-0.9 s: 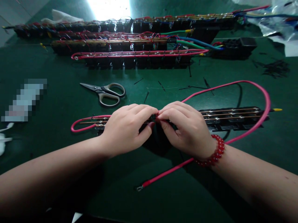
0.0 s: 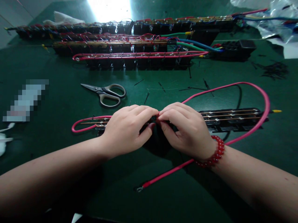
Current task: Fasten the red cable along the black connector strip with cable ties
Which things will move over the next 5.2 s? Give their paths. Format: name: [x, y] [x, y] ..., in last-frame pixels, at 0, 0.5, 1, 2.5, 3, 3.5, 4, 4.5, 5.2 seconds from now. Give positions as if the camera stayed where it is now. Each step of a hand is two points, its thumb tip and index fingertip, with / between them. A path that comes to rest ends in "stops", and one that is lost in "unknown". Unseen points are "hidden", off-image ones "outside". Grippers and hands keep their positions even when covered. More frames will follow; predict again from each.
right hand: [161, 120]/[159, 124] [159, 120]/[157, 123] [159, 120]/[157, 122] [159, 120]/[156, 122] [164, 118]/[159, 120] [167, 115]/[163, 117] [168, 115]/[164, 119] [167, 112]/[165, 117] [166, 115]/[164, 119]

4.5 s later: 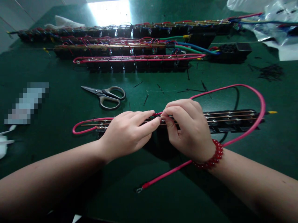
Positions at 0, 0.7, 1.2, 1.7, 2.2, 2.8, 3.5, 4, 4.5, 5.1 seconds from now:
red cable with ring terminals: [212, 91] [212, 91] [212, 91] [211, 88] [212, 91] [213, 92] [218, 94] stops
black cable tie: [161, 116] [160, 117] [158, 120] [159, 118] [153, 124] [153, 117] [155, 118] [155, 121] [157, 117] [156, 107]
left hand: [150, 127]/[159, 120] [151, 126]/[158, 120] [149, 127]/[156, 120] [149, 127]/[156, 122] [154, 125]/[159, 119] [150, 115]/[150, 119] [162, 134]/[154, 121] [153, 130]/[151, 120] [154, 129]/[154, 122] [154, 128]/[155, 117]
right hand: [165, 114]/[163, 119] [165, 116]/[163, 121] [164, 120]/[160, 125] [167, 120]/[163, 125] [160, 132]/[152, 135] [155, 124]/[157, 121] [162, 120]/[156, 121] [165, 120]/[159, 126] [162, 114]/[168, 120] [161, 114]/[165, 119]

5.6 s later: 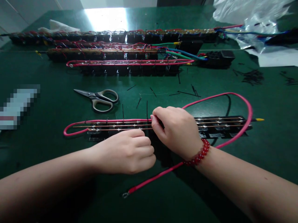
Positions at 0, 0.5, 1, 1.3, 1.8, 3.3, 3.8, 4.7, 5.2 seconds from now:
black connector strip: [165, 129] [164, 130] [165, 130] [165, 130] [164, 130] [162, 128] [163, 128] [150, 126] [149, 127]
red cable with ring terminals: [205, 99] [202, 100] [201, 100] [202, 100] [202, 100] [197, 98] [198, 99] [187, 96] [185, 96]
black cable tie: hidden hidden hidden hidden hidden [150, 132] [149, 120] [154, 117] [142, 126]
left hand: [149, 157]/[148, 158] [150, 158]/[151, 160] [149, 161]/[152, 163] [151, 165]/[150, 164] [152, 161]/[156, 163] [145, 135]/[150, 134] [141, 129]/[146, 119] [131, 125]/[139, 113] [145, 131]/[145, 118]
right hand: [153, 117]/[155, 121] [153, 117]/[155, 122] [152, 117]/[155, 122] [152, 117]/[154, 122] [152, 118]/[154, 122] [149, 138]/[149, 139] [153, 124]/[149, 125] [155, 120]/[150, 114] [151, 130]/[142, 132]

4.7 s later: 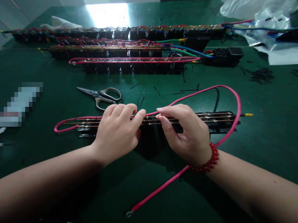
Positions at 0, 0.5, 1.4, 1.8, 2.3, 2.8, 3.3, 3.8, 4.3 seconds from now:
black cable tie: [159, 115] [148, 125] [149, 129] [147, 129] hidden hidden hidden hidden hidden
left hand: [135, 123]/[143, 111] [149, 130]/[150, 116] [148, 129]/[148, 119] [146, 129]/[148, 119] [144, 129]/[149, 117] stops
right hand: [161, 119]/[156, 112] [157, 129]/[147, 131] [152, 131]/[151, 132] [150, 133]/[149, 135] [149, 135]/[147, 135] stops

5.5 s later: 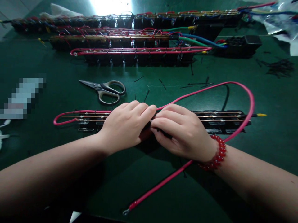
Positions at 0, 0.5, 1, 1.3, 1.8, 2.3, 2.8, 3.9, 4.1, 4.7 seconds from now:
black cable tie: hidden hidden hidden hidden hidden hidden hidden [165, 113] [164, 111] [169, 106]
right hand: [154, 128]/[151, 130] [153, 129]/[151, 130] [153, 128]/[151, 129] [154, 128]/[152, 129] [154, 129]/[151, 130] [154, 128]/[151, 130] [154, 128]/[151, 130] [160, 116]/[154, 115] [160, 115]/[154, 109] [168, 111]/[166, 107]

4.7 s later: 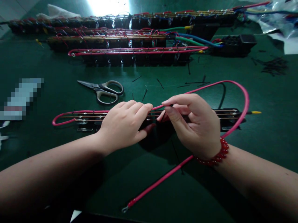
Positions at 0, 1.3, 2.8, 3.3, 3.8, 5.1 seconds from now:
black cable tie: [165, 105] [152, 120] [154, 110] [156, 110] [156, 107] [156, 114]
left hand: [150, 123]/[151, 108] [152, 123]/[152, 108] [147, 117]/[155, 108] [147, 116]/[155, 109] [148, 119]/[156, 106] [147, 120]/[156, 108]
right hand: [165, 109]/[163, 105] [156, 125]/[154, 128] [159, 112]/[157, 112] [160, 111]/[158, 110] [162, 111]/[156, 112] [162, 118]/[156, 124]

